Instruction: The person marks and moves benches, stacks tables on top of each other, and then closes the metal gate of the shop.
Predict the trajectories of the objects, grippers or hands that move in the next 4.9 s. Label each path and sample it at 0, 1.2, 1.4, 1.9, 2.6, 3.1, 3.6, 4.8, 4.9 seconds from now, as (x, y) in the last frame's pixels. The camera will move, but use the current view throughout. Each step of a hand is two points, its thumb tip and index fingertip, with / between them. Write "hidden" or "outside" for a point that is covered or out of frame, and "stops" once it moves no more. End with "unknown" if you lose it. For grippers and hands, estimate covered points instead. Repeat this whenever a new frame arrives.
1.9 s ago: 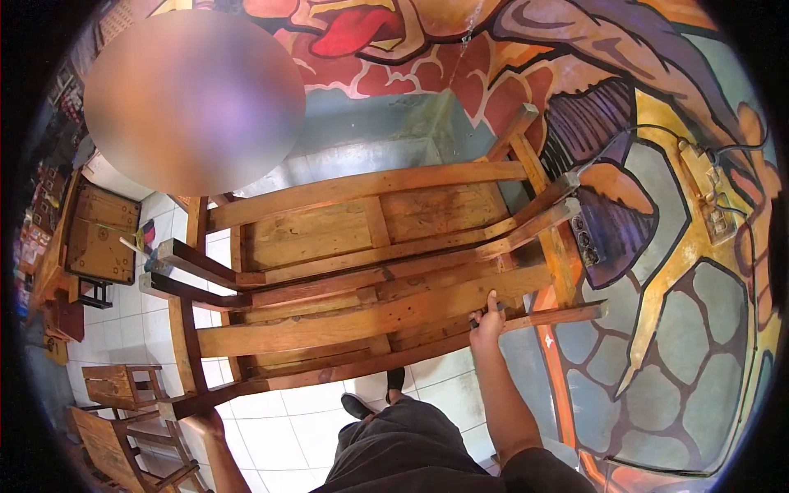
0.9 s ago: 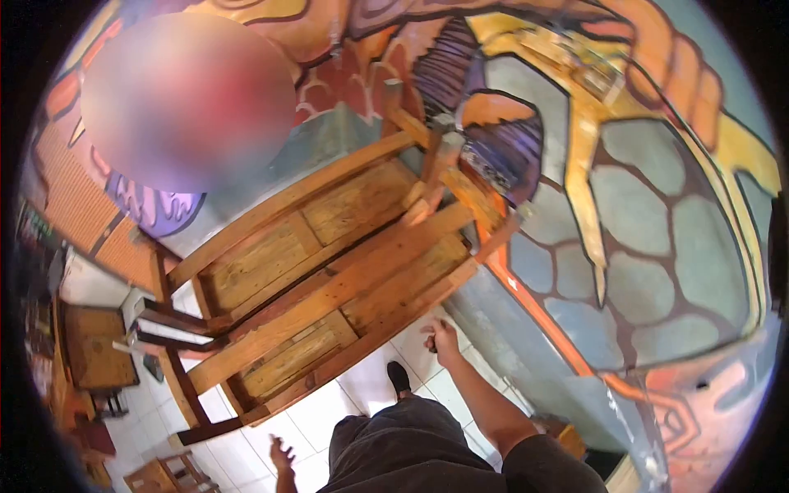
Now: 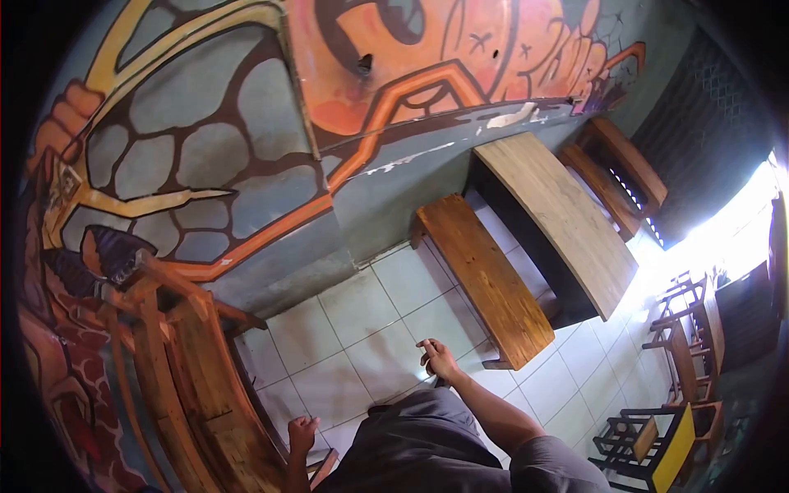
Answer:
wooden bench: (486, 279) (486, 279) (486, 279) (486, 279) (486, 279) (479, 275) (476, 276) (564, 229) (568, 220)
small black marker: (430, 354) (535, 336) (533, 325) (522, 302) (552, 356) hidden hidden hidden hidden
left hand: (318, 420)/(304, 431) (445, 327)/(431, 321) (448, 295)/(435, 284) (459, 251)/(449, 242) (445, 243)/(436, 248) (438, 233)/(433, 244) (442, 235)/(439, 245) (517, 161)/(515, 172) (525, 151)/(523, 162)
right hand: (426, 339)/(418, 345) (530, 327)/(527, 336) (529, 315)/(525, 324) (517, 289)/(511, 299) (552, 349)/(546, 357) (538, 347)/(531, 358) (538, 358)/(533, 366) (642, 344)/(628, 349) (647, 336)/(630, 343)

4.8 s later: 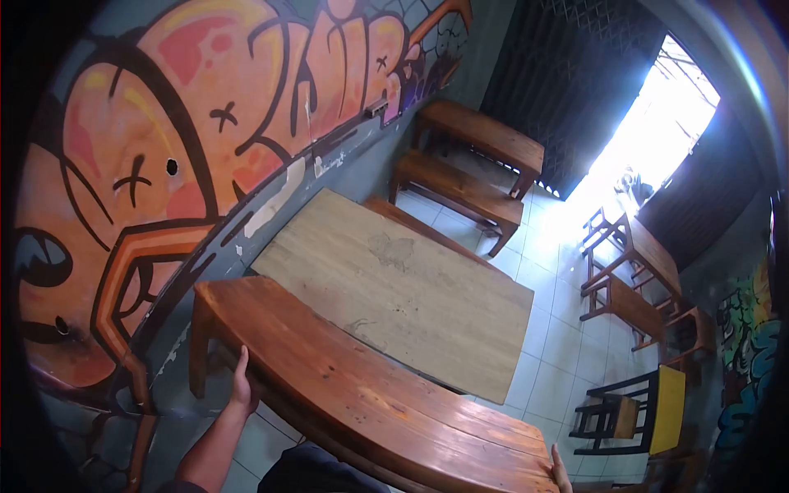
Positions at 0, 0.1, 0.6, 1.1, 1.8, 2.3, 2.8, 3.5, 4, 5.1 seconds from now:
wooden bench: (364, 392) (363, 381) (386, 333) (408, 330) (391, 331) (391, 289) (410, 271) (405, 285) (391, 301) (401, 301)
left hand: (242, 348)/(261, 342) (244, 329)/(264, 324) (287, 263)/(292, 265) (315, 234)/(308, 244) (311, 264)/(301, 268) (319, 328)/(314, 309) (349, 253)/(364, 244) (357, 246)/(374, 233) (338, 262)/(355, 249) (364, 276)/(373, 251)
right hand: (552, 446)/(537, 447) (558, 438)/(536, 445) (559, 375)/(531, 396) (543, 388)/(540, 406) (384, 417)/(394, 402) (409, 386)/(421, 389) (453, 330)/(469, 299) (466, 304)/(470, 281) (449, 318)/(452, 297) (441, 381)/(457, 364)

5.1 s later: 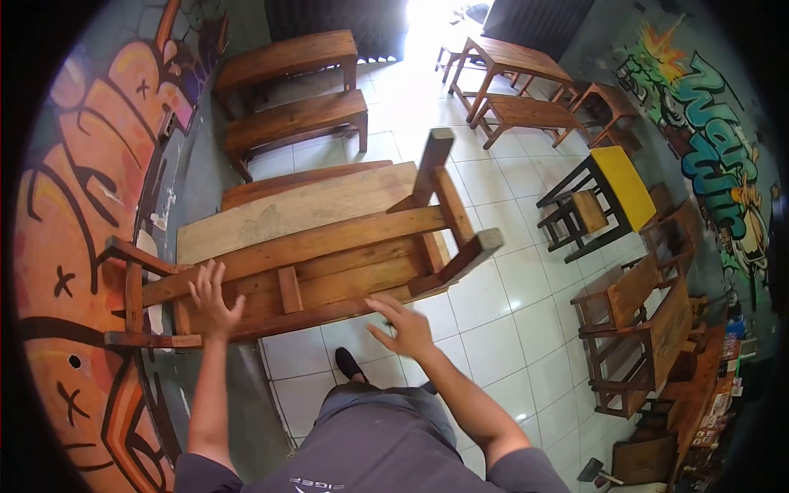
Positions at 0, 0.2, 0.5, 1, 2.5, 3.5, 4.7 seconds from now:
small black marker: hidden (483, 383) (542, 416) (563, 320) hidden (436, 76) hidden
left hand: (240, 293)/(225, 270) (375, 356)/(354, 366) (479, 389)/(467, 385) (510, 346)/(499, 345) (502, 151)/(501, 153) (440, 112)/(437, 118) (411, 137)/(414, 142)
right hand: (371, 326)/(372, 301) (468, 382)/(470, 375) (531, 414)/(532, 411) (552, 321)/(550, 317) (544, 184)/(547, 187) (433, 80)/(436, 81) (295, 108)/(295, 108)

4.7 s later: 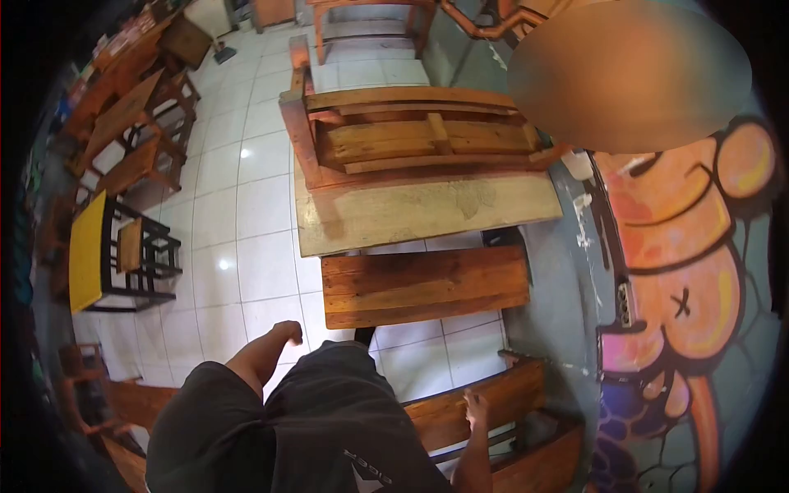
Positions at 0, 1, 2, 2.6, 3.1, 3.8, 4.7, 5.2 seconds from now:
wooden bench: (427, 286) (427, 286) (442, 297) (445, 309) (456, 271) (453, 215) (471, 215) (463, 215)
left hand: (298, 342)/(295, 340) (395, 321)/(383, 331) (320, 298)/(305, 312) (316, 331)/(292, 343) (280, 309)/(252, 318) (278, 204)/(254, 223) (409, 230)/(386, 182) (408, 238)/(384, 187)
right hand: (467, 389)/(466, 394) (529, 278)/(528, 283) (519, 278)/(528, 284) (541, 287)/(551, 292) (585, 241)/(587, 236) (565, 195)/(570, 200) (502, 289)/(502, 271) (482, 305)/(481, 288)

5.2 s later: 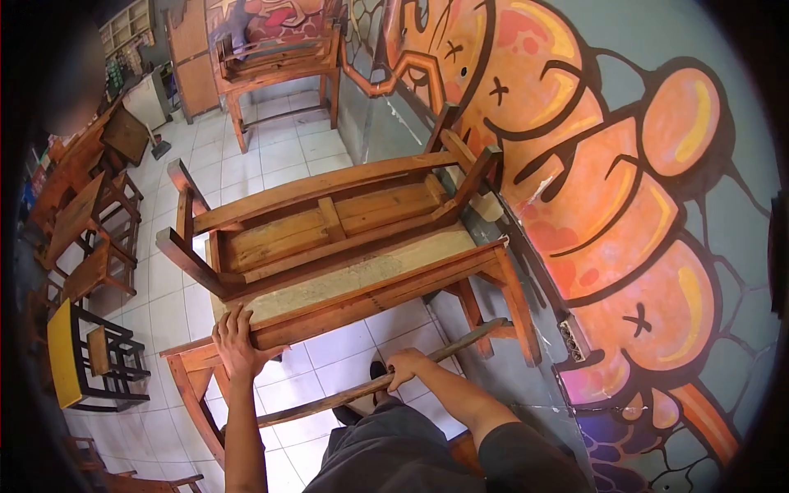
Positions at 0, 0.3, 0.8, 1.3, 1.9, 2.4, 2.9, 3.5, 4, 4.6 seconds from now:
wooden bench: (351, 308) (355, 306) (376, 301) (388, 296) (383, 297) (349, 300) (332, 301) (333, 289) (344, 308) (358, 346)
small black marker: hidden hidden hidden (543, 319) (525, 244) hidden hidden hidden hidden hidden
left hand: (284, 350)/(249, 310) (339, 339)/(323, 295) (350, 329)/(331, 287) (338, 331)/(325, 286) (339, 332)/(323, 290) (329, 320)/(313, 280) (330, 318)/(311, 285) (339, 397)/(317, 365) (329, 403)/(321, 392) (321, 388)/(305, 361)
right hand: (395, 389)/(396, 370) (392, 391)/(391, 368) (513, 278)/(505, 291) (537, 312)/(541, 318) (515, 234)/(518, 239) (454, 302)/(456, 308) (415, 386)/(410, 362) (409, 382)/(411, 365) (418, 367)/(432, 356) (409, 345)/(425, 353)

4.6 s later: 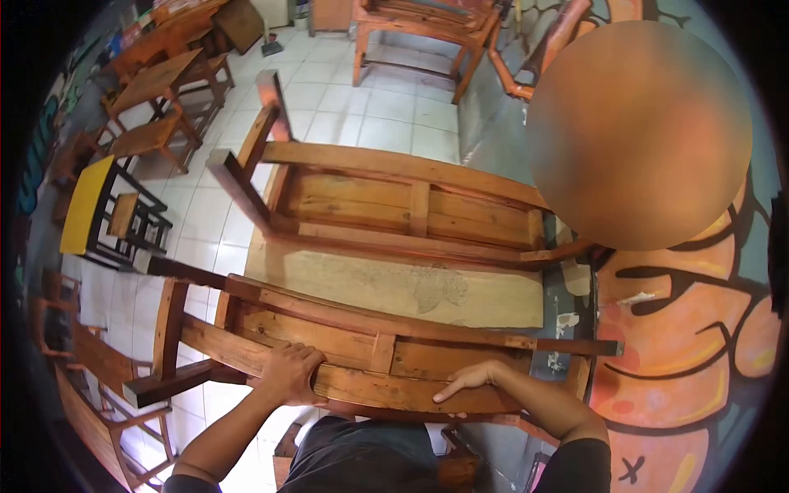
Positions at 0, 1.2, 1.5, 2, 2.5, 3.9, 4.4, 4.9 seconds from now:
wooden bench: (382, 360) (409, 297) (410, 307) (430, 327) (430, 327) hidden hidden hidden
wooden bench: (450, 477) (450, 477) (450, 477) (450, 477) (450, 477) (450, 477) (450, 477) (377, 483)
small black marker: hidden hidden hidden (393, 479) hidden outside (263, 478) hidden
left hand: (323, 397)/(320, 363) (363, 309)/(357, 275) (365, 310)/(367, 267) (381, 406)/(368, 408) (427, 492)/outside outside (395, 485)/(400, 478) (433, 474)/(425, 462)
right hand: (436, 401)/(445, 412) (467, 300)/(473, 315) (479, 299)/(496, 278) (388, 473)/(386, 479) outside outside/(287, 492) (275, 484)/(265, 472) (266, 470)/(266, 459)

